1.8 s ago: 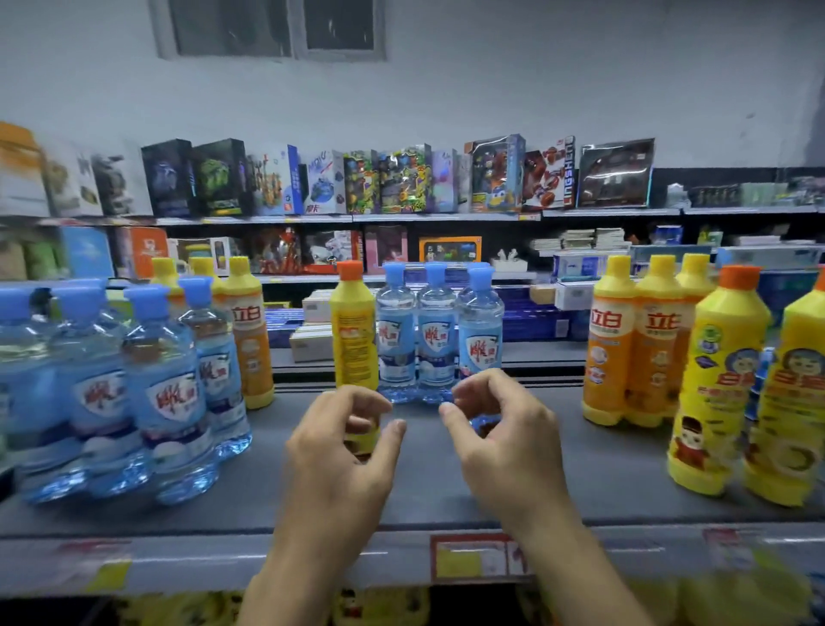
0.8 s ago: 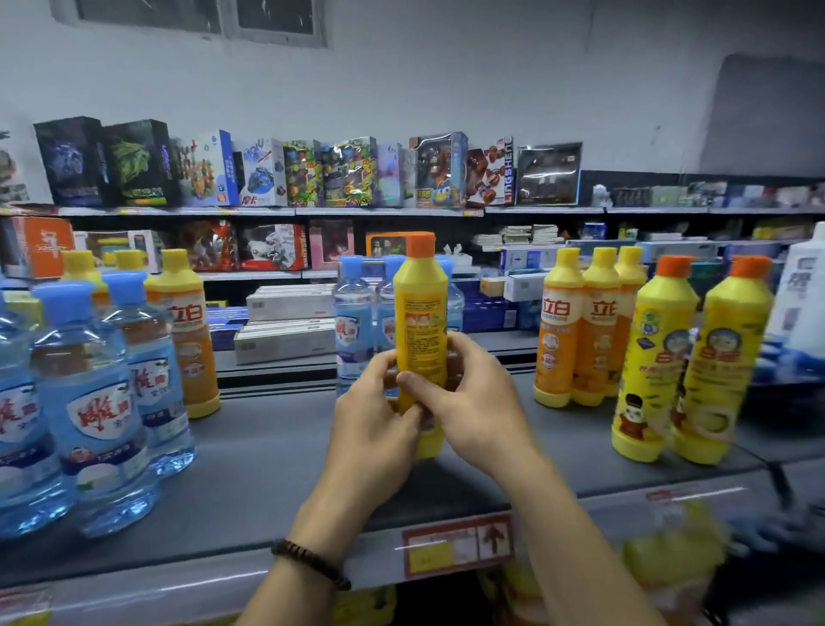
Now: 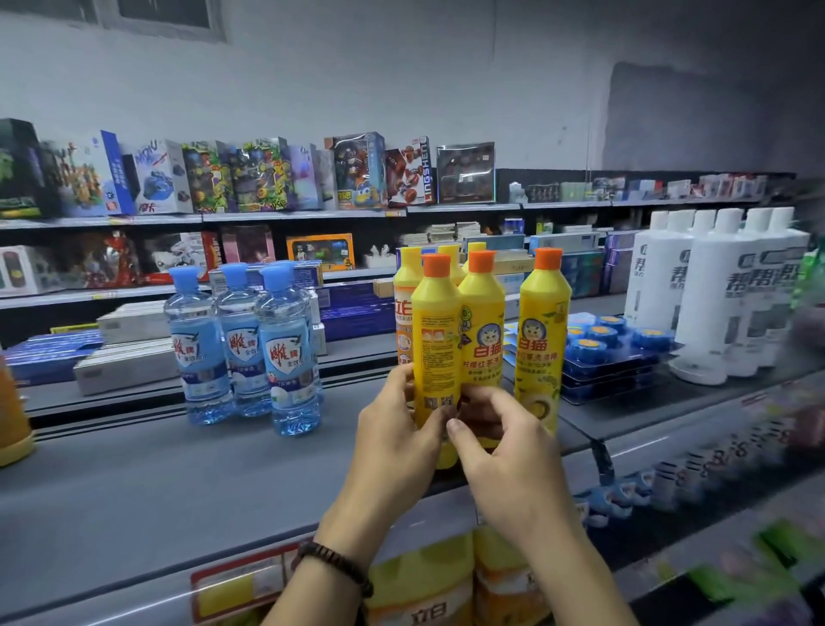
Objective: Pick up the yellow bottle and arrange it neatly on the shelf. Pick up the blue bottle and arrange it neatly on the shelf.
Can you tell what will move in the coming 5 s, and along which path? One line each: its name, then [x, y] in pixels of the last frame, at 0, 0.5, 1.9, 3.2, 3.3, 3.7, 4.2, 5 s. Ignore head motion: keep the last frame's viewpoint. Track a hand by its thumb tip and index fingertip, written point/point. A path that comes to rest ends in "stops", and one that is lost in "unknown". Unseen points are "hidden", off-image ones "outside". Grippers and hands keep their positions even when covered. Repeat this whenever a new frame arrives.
clear blue detergent bottle: outside outside outside [220, 367] stops
clear blue detergent bottle: outside outside outside outside outside outside outside [155, 381]
left hand: [448, 405]/[445, 374] [374, 415]/[366, 392] outside [187, 414]/[181, 401] [128, 412]/[126, 403] outside outside [161, 431]/[123, 405]
right hand: [450, 418]/[450, 397] [394, 408]/[406, 408] outside [205, 407]/[221, 390] [177, 414]/[190, 405] outside outside/[19, 436] [149, 433]/[157, 407]

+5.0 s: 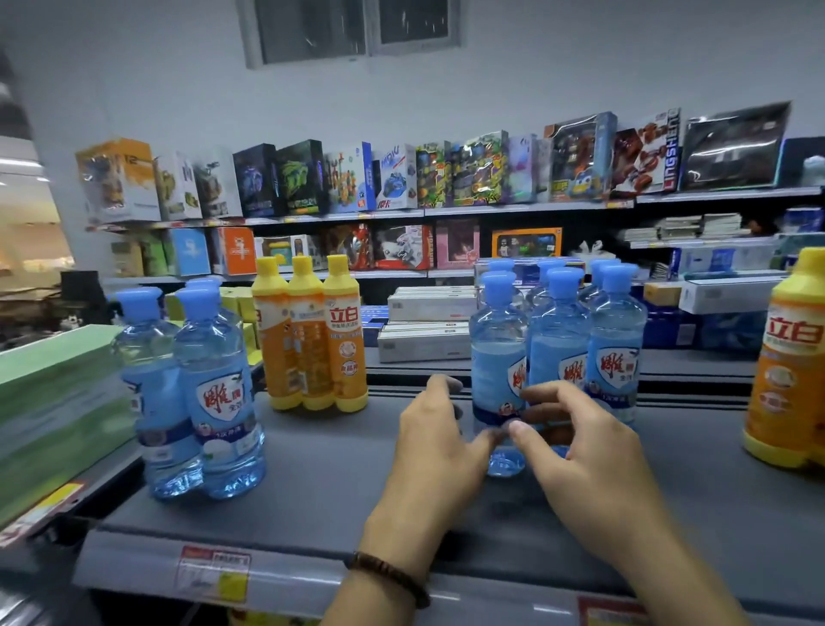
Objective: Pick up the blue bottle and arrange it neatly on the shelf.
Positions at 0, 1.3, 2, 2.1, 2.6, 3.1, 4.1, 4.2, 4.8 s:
clear blue detergent bottle: [499, 372] [473, 373] stops
clear blue detergent bottle: [219, 394] [236, 389] [573, 391] [602, 397] [632, 407] [646, 401] [610, 412] stops
clear blue detergent bottle: [155, 394] [161, 391] [186, 395] [199, 392] [491, 393] [566, 404] [550, 414] stops
clear blue detergent bottle: [210, 349] [210, 349] [210, 349] [210, 349] [210, 349] [210, 349] [210, 349] [210, 349] [213, 376]
left hand: [502, 422]/[466, 388] [176, 425]/[160, 373] [225, 421]/[183, 385] [244, 413]/[201, 384] [541, 437]/[495, 379] [621, 437]/[566, 388] [203, 388]/[166, 362] [208, 385]/[168, 348] [246, 374]/[236, 356]
right hand: [509, 426]/[516, 401] [195, 409]/[230, 360] [521, 402]/[579, 357] [549, 404]/[613, 363] [583, 418]/[643, 373] [610, 443]/[652, 383] [216, 409]/[246, 374] [211, 403]/[247, 361] [206, 353]/[239, 287]

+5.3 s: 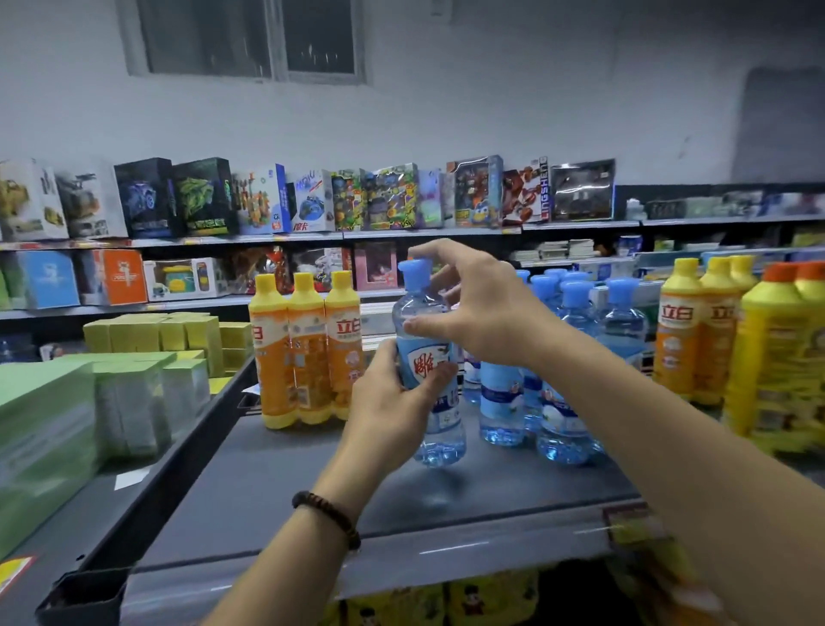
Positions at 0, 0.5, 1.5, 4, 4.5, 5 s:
clear blue detergent bottle: [428, 364] [524, 374] [526, 398] stops
orange detergent bottle with yellow cap: [678, 330] [678, 330] [678, 330] [476, 130] [282, 261] [265, 369]
left hand: [450, 359]/[428, 347] [550, 373]/[523, 359] [729, 273]/[721, 260] unknown
right hand: [402, 325]/[411, 254] [516, 343]/[516, 272] [760, 203]/[761, 208] [442, 85]/[460, 86] [251, 218]/[272, 203] [243, 338]/[263, 317]

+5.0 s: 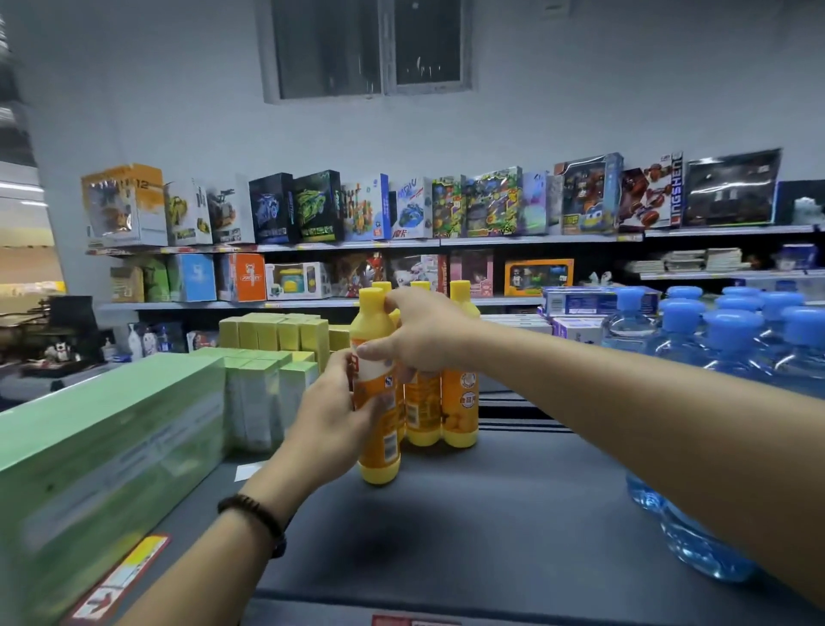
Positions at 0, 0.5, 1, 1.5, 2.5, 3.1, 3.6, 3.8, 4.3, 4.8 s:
orange detergent bottle with yellow cap: outside outside outside outside outside outside [625, 153] [496, 226] [358, 381] [356, 410]
left hand: [392, 387]/[378, 357] [388, 377]/[345, 324] [668, 259]/[660, 233] outside outside outside [626, 156]/[583, 145] [524, 209]/[480, 205] [392, 364]/[349, 328] [369, 401]/[346, 367]
right hand: [357, 351]/[377, 328] [392, 321]/[412, 313] [659, 192]/[670, 206] outside outside outside outside/[626, 48] [463, 67]/[493, 120] [332, 299]/[360, 300] [339, 382]/[361, 335]

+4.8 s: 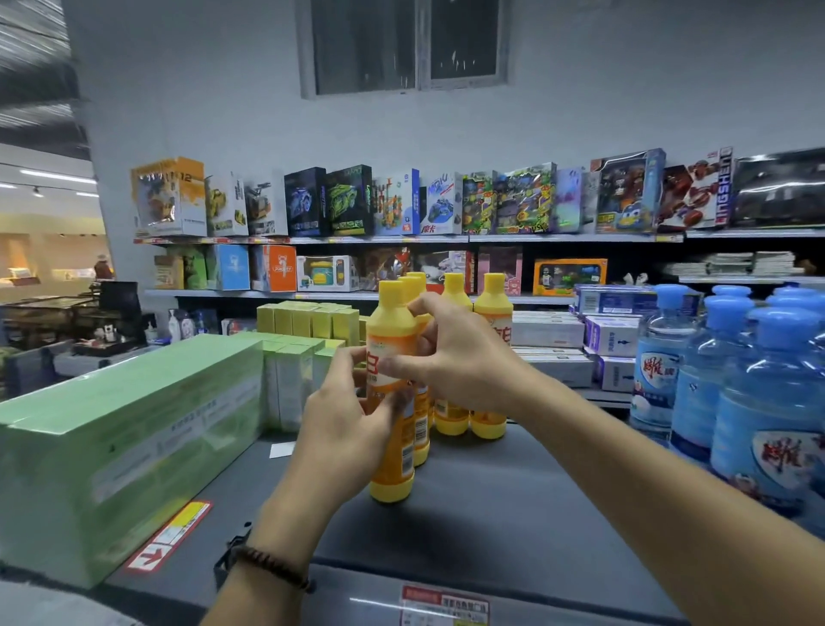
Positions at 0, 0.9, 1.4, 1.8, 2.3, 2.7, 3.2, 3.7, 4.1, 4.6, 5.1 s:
orange detergent bottle with yellow cap: outside outside outside outside outside outside outside outside [651, 395] [391, 403] [363, 408]
left hand: [405, 383]/[383, 350] outside outside outside outside outside outside outside [711, 402]/[662, 349] [412, 426]/[395, 379] [383, 424]/[352, 370]
right hand: [377, 363]/[399, 320] outside outside outside outside outside outside outside [683, 369]/[663, 319] [403, 418]/[403, 383] [384, 418]/[391, 405]

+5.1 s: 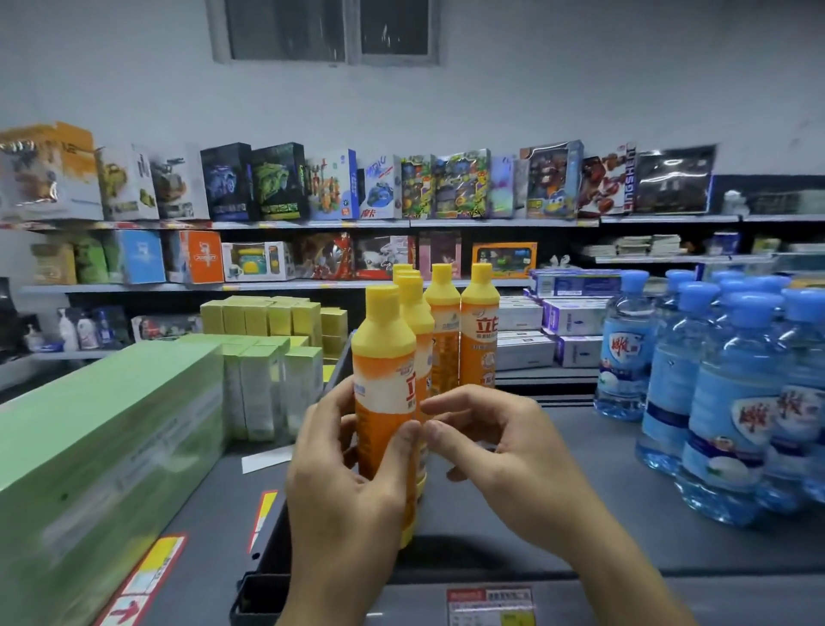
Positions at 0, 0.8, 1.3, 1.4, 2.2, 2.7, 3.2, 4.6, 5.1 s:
orange detergent bottle with yellow cap: [419, 366] [419, 366] [419, 366] [419, 366] [419, 366] [419, 366] [419, 366] [469, 368] [481, 370]
orange detergent bottle with yellow cap: [442, 336] [443, 346] [443, 351] [441, 351] [450, 349] [449, 349] [461, 347] stops
left hand: [422, 433]/[375, 377] [447, 442]/[371, 388] [441, 442]/[371, 392] stops
right hand: [423, 426]/[420, 409] [442, 267]/[433, 260] [430, 268]/[442, 276] [423, 269]/[449, 278] [435, 276]/[438, 273] [428, 270]/[450, 273] [436, 301]/[431, 273] [460, 367]/[474, 331] [452, 395]/[474, 344]

